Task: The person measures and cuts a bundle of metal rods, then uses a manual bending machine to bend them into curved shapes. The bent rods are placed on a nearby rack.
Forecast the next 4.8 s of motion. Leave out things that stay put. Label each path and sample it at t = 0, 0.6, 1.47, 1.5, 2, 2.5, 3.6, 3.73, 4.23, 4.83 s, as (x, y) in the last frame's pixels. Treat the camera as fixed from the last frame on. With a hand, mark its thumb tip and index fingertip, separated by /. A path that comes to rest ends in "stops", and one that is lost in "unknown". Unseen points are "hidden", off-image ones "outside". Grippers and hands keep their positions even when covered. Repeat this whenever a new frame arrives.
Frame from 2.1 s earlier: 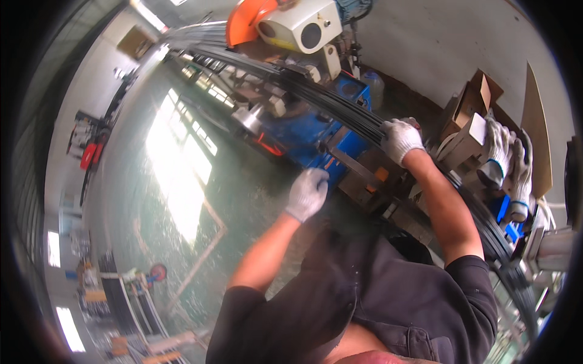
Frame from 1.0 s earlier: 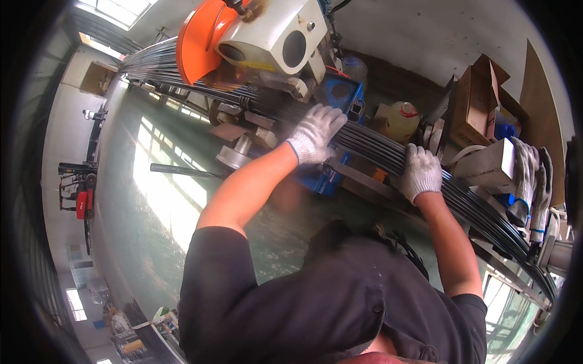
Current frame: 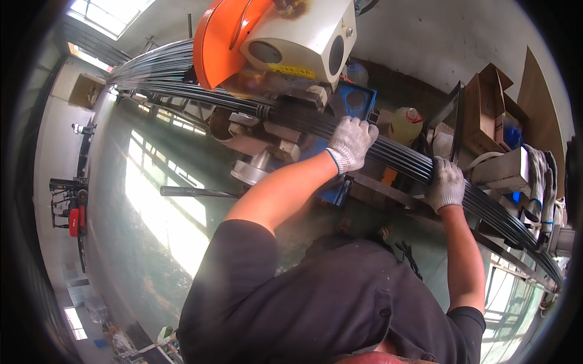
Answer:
bundle of long metal rods: (405, 161) (401, 160) (401, 162) (403, 161) (471, 200) (515, 242) (541, 259) (541, 255) (549, 266) hidden
left hand: (359, 148)/(367, 133) (354, 143)/(359, 128) (351, 141)/(355, 129) (349, 140)/(353, 127) (379, 154)/(390, 142) (398, 196)/(409, 174) (528, 245)/(537, 237) (528, 244)/(536, 235) (541, 263)/(550, 250) unknown
right hand: (431, 179)/(436, 160) (426, 181)/(436, 155) (417, 181)/(424, 159) (416, 176)/(420, 158) (460, 195)/(465, 179) (438, 235)/(450, 229) (514, 314)/(514, 314) (522, 309)/(522, 308) (541, 300)/(542, 298) unknown

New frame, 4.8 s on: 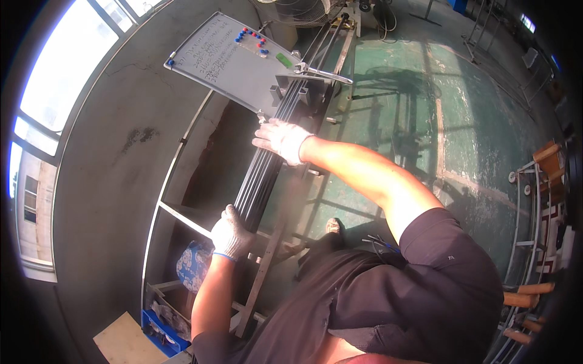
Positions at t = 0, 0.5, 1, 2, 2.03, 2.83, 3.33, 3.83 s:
bundle of long metal rods: (248, 205) (265, 156) (385, 16) hidden hidden hidden hidden hidden
left hand: (250, 230)/(231, 209) (256, 209)/(239, 195) (385, 132)/(377, 127) (418, 56)/(416, 57) (418, 55)/(416, 55) (417, 11)/(416, 11) outside outside
right hand: (278, 147)/(257, 140) (274, 146)/(264, 142) (406, 23)/(406, 12) (482, 8)/(484, 6) (481, 6)/(482, 4) outside outside outside

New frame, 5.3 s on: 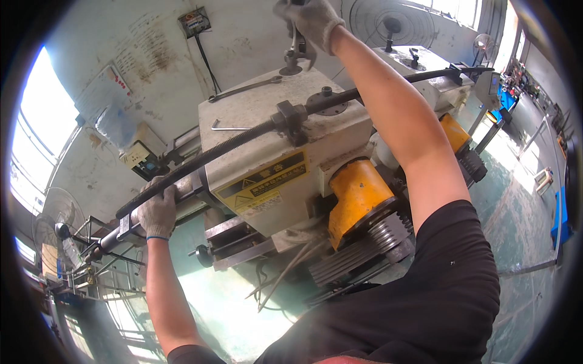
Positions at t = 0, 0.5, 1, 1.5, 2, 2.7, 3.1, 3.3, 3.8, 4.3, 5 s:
silver combination wrench: (296, 36) (314, 45) (368, 179) outside (232, 282) (209, 121) (223, 129) stops
dark hex nut: (280, 121) (280, 121) (280, 121) (280, 121) (284, 124) (297, 110) (301, 106) (287, 112) (287, 108) (279, 113) (268, 115)
left hand: (169, 185)/(165, 182) (171, 183)/(164, 181) (172, 175)/(164, 176) (173, 174)/(168, 170) (174, 175)/(168, 174) (173, 180)/(170, 187) (173, 180)/(169, 182) stops
right hand: (281, 6)/(285, 11) outside/(294, 6) (351, 51)/(333, 73) (545, 143)/(480, 206) (320, 126)/(332, 158) (204, 118)/(211, 106) (293, 90)/(275, 64) (285, 70)/(267, 47) (276, 78)/(271, 46) (257, 112)/(256, 77) (264, 86)/(259, 52)

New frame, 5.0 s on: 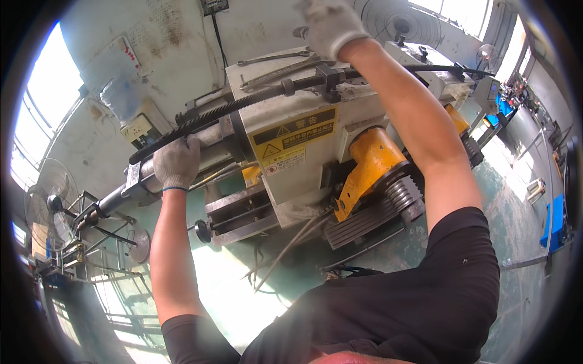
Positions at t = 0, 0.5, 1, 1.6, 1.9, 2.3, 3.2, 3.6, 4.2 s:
dark hex nut: (288, 87) (280, 90) (273, 93) (263, 97) (262, 99) (258, 98) (246, 104) (238, 109) (233, 110)
right hand: (298, 54)/(295, 26) (284, 69)/(288, 48) (281, 57)/(280, 38) (258, 99)/(258, 79) (266, 83)/(267, 65) (257, 74)/(258, 58) (244, 103)/(247, 77) (230, 106)/(234, 79) (224, 97)/(219, 78)

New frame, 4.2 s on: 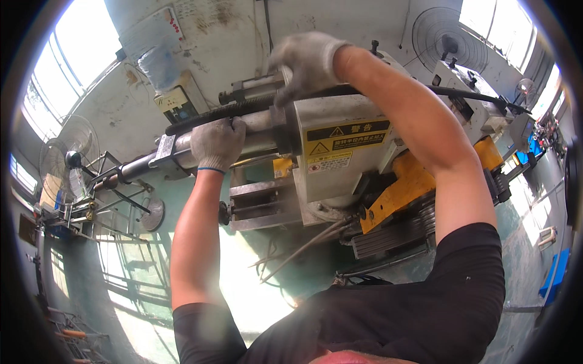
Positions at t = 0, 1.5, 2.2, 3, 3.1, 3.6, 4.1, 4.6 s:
dark hex nut: (281, 99) (260, 104) (257, 103) (245, 107) (244, 108) (241, 109) (233, 111) (223, 113)
left hand: (236, 119)/(229, 121) (238, 121)/(231, 126) (206, 128)/(204, 126) (195, 131)/(196, 127) stops
right hand: (281, 85)/(277, 64) (268, 88)/(268, 73) (265, 72)/(269, 40) (264, 67)/(271, 38) (262, 85)/(267, 58) (248, 77)/(254, 49) (238, 92)/(244, 63) (227, 91)/(235, 72)

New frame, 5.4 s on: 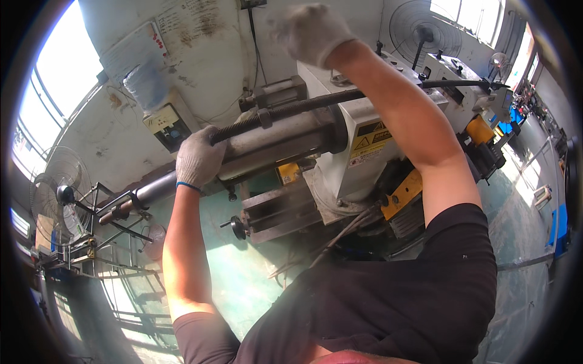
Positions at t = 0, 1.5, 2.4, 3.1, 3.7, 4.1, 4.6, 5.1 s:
dark hex nut: (265, 118) (215, 150) hidden hidden hidden hidden hidden hidden
left hand: (224, 138)/(220, 135) (219, 180)/(215, 171) (185, 295)/(187, 293) (156, 212)/(159, 212) (175, 168)/(177, 169) (210, 135)/(212, 136) (244, 114)/(245, 116) (277, 100)/(279, 102)
right hand: (274, 58)/(280, 44) (213, 209)/(210, 207) (182, 164)/(194, 161) (186, 213)/(191, 219) (234, 194)/(230, 196) (240, 123)/(243, 129) (250, 112)/(252, 115) (355, 70)/(364, 70)

